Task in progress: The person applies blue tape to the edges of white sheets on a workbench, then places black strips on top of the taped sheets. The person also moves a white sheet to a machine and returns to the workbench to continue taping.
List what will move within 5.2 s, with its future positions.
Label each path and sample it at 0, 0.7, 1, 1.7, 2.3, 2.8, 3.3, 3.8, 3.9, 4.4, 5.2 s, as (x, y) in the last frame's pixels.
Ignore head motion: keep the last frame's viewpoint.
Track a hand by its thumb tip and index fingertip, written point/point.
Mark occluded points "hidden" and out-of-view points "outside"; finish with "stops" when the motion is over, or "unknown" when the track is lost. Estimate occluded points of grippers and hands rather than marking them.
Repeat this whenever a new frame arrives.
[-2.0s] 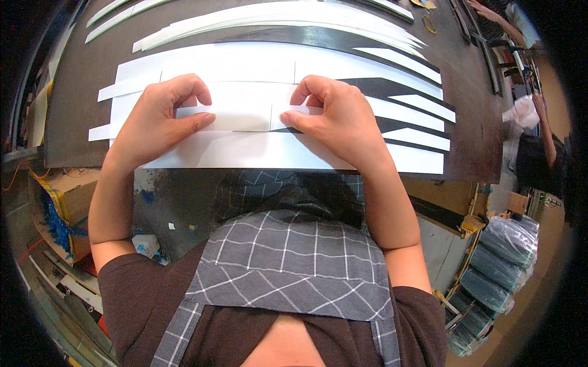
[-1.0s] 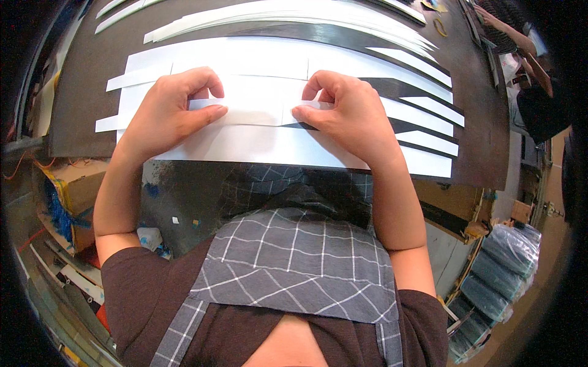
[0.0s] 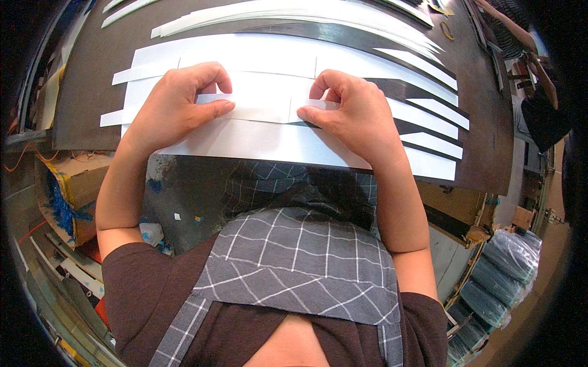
long tapered white strip: (254, 108) (258, 109) (257, 109) (243, 107) (264, 94) (270, 69) (295, 70) stops
forked black strip with white inset: (402, 128) (402, 128) (402, 128) (402, 128) (392, 129) (403, 93) (408, 99) stops
forked black strip with white inset: hidden hidden hidden hidden hidden hidden (368, 41) (373, 37) (375, 39) (368, 38) (447, 86)
left hand: (224, 109)/(219, 98) (238, 116)/(274, 107) (245, 123)/(280, 120) (225, 128)/(263, 119) (217, 113)/(238, 82) (235, 68)/(245, 58) (281, 46)/(298, 29) (280, 40)/(299, 30) (282, 39)/(300, 29) (280, 38)/(297, 27) (297, 57)/(348, 22)
right hand: (305, 112)/(318, 101) (304, 111)/(319, 100) (328, 84)/(326, 84) (316, 164)/(358, 110) (410, 137)/(411, 124) (431, 103)/(427, 95) (437, 80)/(436, 63) (455, 55)/(444, 46) (454, 54)/(443, 44) (443, 42)/(439, 40) (504, 121)/(505, 99)

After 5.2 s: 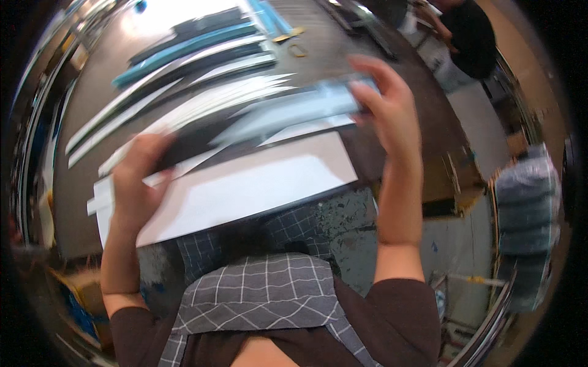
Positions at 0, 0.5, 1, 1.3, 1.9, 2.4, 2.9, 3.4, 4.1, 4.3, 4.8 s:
forked black strip with white inset: (239, 124) (287, 176) stops
long tapered white strip: hidden hidden (186, 110) (170, 139) (196, 201) (195, 204) (197, 205) (195, 204) (195, 203) (194, 204) (177, 208)
left hand: (169, 165)/(169, 133) (187, 189)/(191, 167) (153, 138)/(155, 116) (145, 158)/(159, 137) (160, 211)/(158, 201) (161, 213)/(158, 209) (161, 212)/(157, 208) (160, 215)/(156, 207) (166, 217)/(178, 199) (185, 221)/(208, 206) (188, 222)/(204, 208)
right hand: (350, 87)/(348, 67) (280, 104)/(279, 93) (230, 86)/(231, 83) (229, 127)/(229, 120) (234, 189)/(236, 176) (230, 190)/(238, 182) unknown

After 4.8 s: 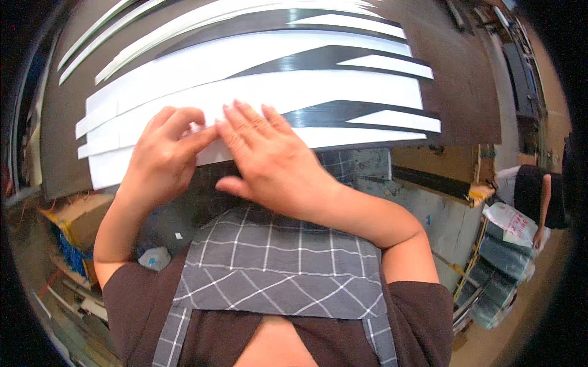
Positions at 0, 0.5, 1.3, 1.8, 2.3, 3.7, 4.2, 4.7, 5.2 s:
forked black strip with white inset: (331, 114) (331, 114) (339, 60) (330, 55) (326, 56) (311, 73) (311, 77) (307, 66) (290, 63)
long tapered white strip: (179, 127) (172, 122) (189, 80) (185, 78) (181, 82) (182, 94) (180, 99) (177, 90) (181, 87)
left hand: (191, 146)/(216, 129) (184, 148)/(210, 127) (162, 100)/(181, 76) (170, 96)/(181, 64) (172, 96)/(177, 74) (167, 104)/(175, 82) (167, 103)/(175, 82) (163, 103)/(173, 84) (183, 87)/(194, 62)
right hand: (228, 173)/(231, 120) (289, 153)/(318, 98) (377, 58)/(372, 52) (394, 73)/(382, 46) (396, 74)/(394, 55) (400, 80)/(396, 69) (399, 79)/(395, 58) (398, 78)/(395, 59) (403, 57)/(404, 46)

